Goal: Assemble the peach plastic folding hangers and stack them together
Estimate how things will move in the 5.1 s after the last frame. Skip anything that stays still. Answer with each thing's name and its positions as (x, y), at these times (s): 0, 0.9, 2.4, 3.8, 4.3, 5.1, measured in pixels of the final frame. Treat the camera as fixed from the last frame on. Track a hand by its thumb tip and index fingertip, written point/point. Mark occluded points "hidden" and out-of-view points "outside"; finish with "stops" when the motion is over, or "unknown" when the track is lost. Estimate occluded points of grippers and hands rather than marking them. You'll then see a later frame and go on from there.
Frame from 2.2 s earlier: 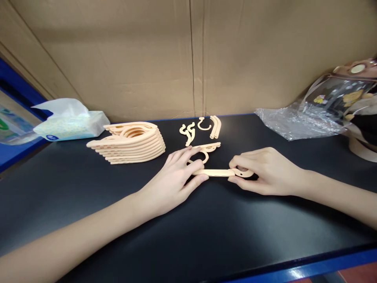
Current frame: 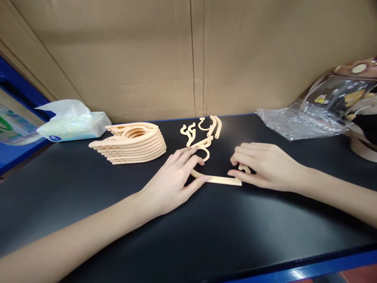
peach folding hanger: (210, 170) (207, 175) (208, 169) (226, 182) (224, 180) (219, 167)
left hand: (207, 178)/(205, 168) (214, 189)/(205, 164) (211, 186)/(206, 156) (205, 179)/(209, 160) (214, 199)/(214, 165) (210, 187)/(210, 155)
right hand: (231, 174)/(238, 170) (234, 203)/(219, 191) (231, 174)/(220, 170) (230, 168)/(219, 160) (230, 163)/(220, 154) (232, 158)/(233, 166)

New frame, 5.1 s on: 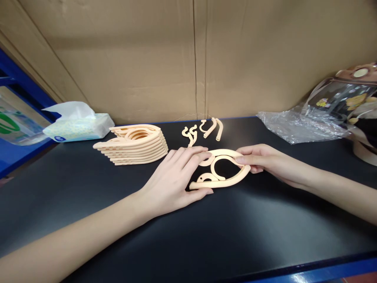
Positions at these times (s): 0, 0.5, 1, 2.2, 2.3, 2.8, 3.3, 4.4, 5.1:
peach folding hanger: (220, 169) (219, 170) (220, 171) (162, 110) (138, 108) (124, 128) (127, 126) (128, 131) (127, 131)
left hand: (211, 189)/(211, 158) (204, 182)/(213, 157) (204, 184)/(214, 160) (157, 134)/(149, 98) (128, 125)/(122, 98) (112, 136)/(113, 119) (117, 137)/(120, 118) (119, 138)/(123, 117) (110, 121)/(117, 109)
right hand: (233, 161)/(234, 169) (233, 166)/(236, 172) (232, 171)/(237, 174) (235, 160)/(240, 172) (235, 163)/(234, 171) (234, 172)/(221, 161) stops

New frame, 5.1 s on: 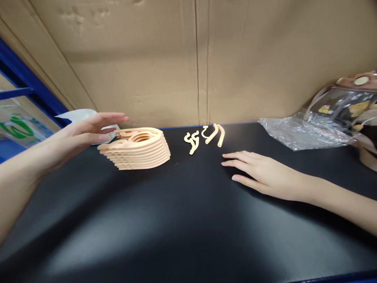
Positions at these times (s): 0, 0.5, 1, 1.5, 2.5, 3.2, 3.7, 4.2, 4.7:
peach hanger hook: (204, 134) (204, 134) (204, 134) (204, 134) (204, 134) (206, 133) (204, 138) (214, 154) (215, 151)
peach curved hanger arm: (213, 134) (213, 134) (218, 131) (221, 135) stops
pair of peach hooked hanger end pieces: (192, 141) (192, 141) (192, 141) (192, 141) (192, 141) (191, 139) (188, 146) (191, 156) (198, 161)
left hand: (119, 129)/(124, 118) (211, 191)/(219, 164) (226, 152)/(218, 142) (220, 151)/(220, 139) (209, 162)/(204, 151) (208, 163)/(200, 148) (205, 172)/(199, 156) (192, 170)/(197, 170) (193, 175)/(202, 177)
right hand: (235, 178)/(224, 167) (235, 177)/(224, 165) (237, 177)/(224, 165) (237, 177)/(224, 165) (235, 176)/(223, 165) (219, 153)/(212, 145) (210, 152)/(206, 147) (225, 170)/(220, 167) (223, 184)/(210, 167)

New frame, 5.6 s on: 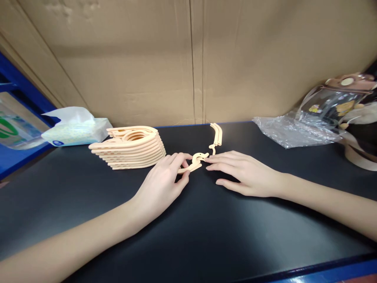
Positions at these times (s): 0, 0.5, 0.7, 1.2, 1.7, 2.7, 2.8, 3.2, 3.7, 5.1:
peach hanger hook: (213, 151) (213, 151) (219, 158) (219, 158) (219, 158) (219, 158) (219, 158) (219, 158) (219, 158) (227, 157)
peach curved hanger arm: (216, 134) (216, 134) (216, 134) (216, 134) (216, 130) (232, 134) (232, 131) (211, 175) (213, 179) (218, 181)
peach curved hanger arm: (220, 134) (220, 134) (220, 134) (220, 134) (220, 130) (233, 130) (233, 128) (211, 168) (212, 173) (216, 176)
left hand: (186, 171)/(193, 162) (188, 172)/(194, 170) (189, 174)/(194, 175) (190, 171)/(194, 170) (191, 172)/(198, 166) (191, 173)/(197, 160) (192, 173)/(196, 157) (199, 177)/(201, 163) (198, 184)/(201, 177) (201, 188)/(196, 186)
right hand: (219, 182)/(209, 172) (219, 173)/(211, 168) (219, 175)/(210, 170) (220, 177)/(206, 166) (225, 153)/(216, 144) (245, 138)/(250, 136) (246, 137)/(251, 135) (233, 176)/(240, 175) (236, 182)/(235, 179) (230, 151)/(220, 150)

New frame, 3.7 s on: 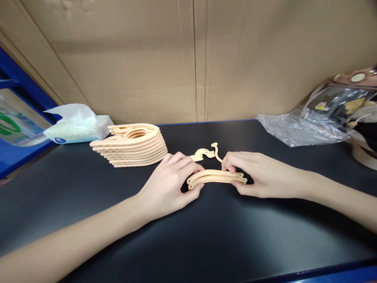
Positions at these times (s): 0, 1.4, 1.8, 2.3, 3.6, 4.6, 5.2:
peach hanger hook: (217, 153) (230, 155) (232, 159) (223, 147) stops
peach curved hanger arm: (217, 178) (222, 181) (226, 186) (212, 210) (195, 170) stops
peach curved hanger arm: (216, 172) (220, 179) stops
left hand: (200, 183)/(203, 176) (204, 187)/(199, 185) (203, 185)/(198, 187) (202, 170)/(198, 175) (199, 173)/(198, 174) (203, 173)/(207, 169) (203, 174)/(208, 167)
right hand: (240, 182)/(239, 178) (234, 149)/(223, 149) (235, 150)/(231, 154) (227, 152)/(229, 157) (224, 153)/(229, 160) (223, 154)/(220, 142) (223, 156)/(223, 148)

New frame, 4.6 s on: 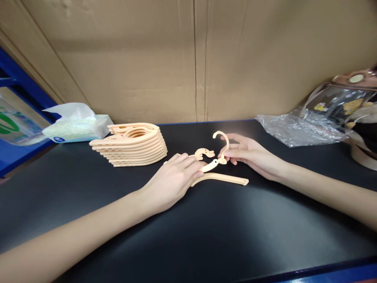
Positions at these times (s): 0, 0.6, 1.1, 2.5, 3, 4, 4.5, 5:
right hand: (223, 153)/(220, 141) (222, 155)/(223, 148) (222, 157)/(223, 152) (223, 156)/(218, 143) (225, 155)/(217, 142) (222, 158)/(221, 147) (221, 158)/(218, 140) (221, 158)/(218, 140)

